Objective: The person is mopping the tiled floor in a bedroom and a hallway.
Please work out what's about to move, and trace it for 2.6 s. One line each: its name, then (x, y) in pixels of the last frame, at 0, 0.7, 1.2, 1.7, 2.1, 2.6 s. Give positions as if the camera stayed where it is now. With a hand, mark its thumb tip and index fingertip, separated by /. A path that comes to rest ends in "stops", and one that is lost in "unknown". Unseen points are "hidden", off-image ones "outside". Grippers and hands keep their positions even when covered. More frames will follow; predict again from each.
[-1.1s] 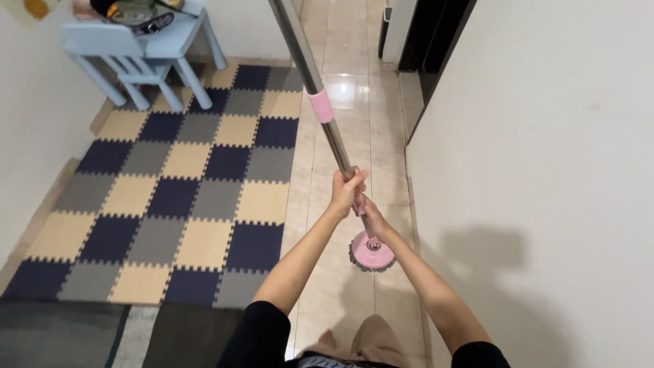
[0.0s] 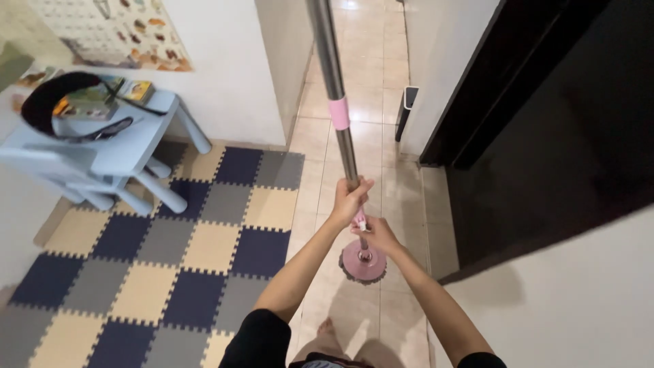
pink spin mop with metal handle: (347, 158) (376, 36) outside outside outside outside
left hand: (370, 182)/(358, 192) (389, 45)/(384, 57) outside outside outside outside
right hand: (349, 231)/(352, 224) (381, 95)/(383, 82) (369, 36)/(373, 37) outside outside outside

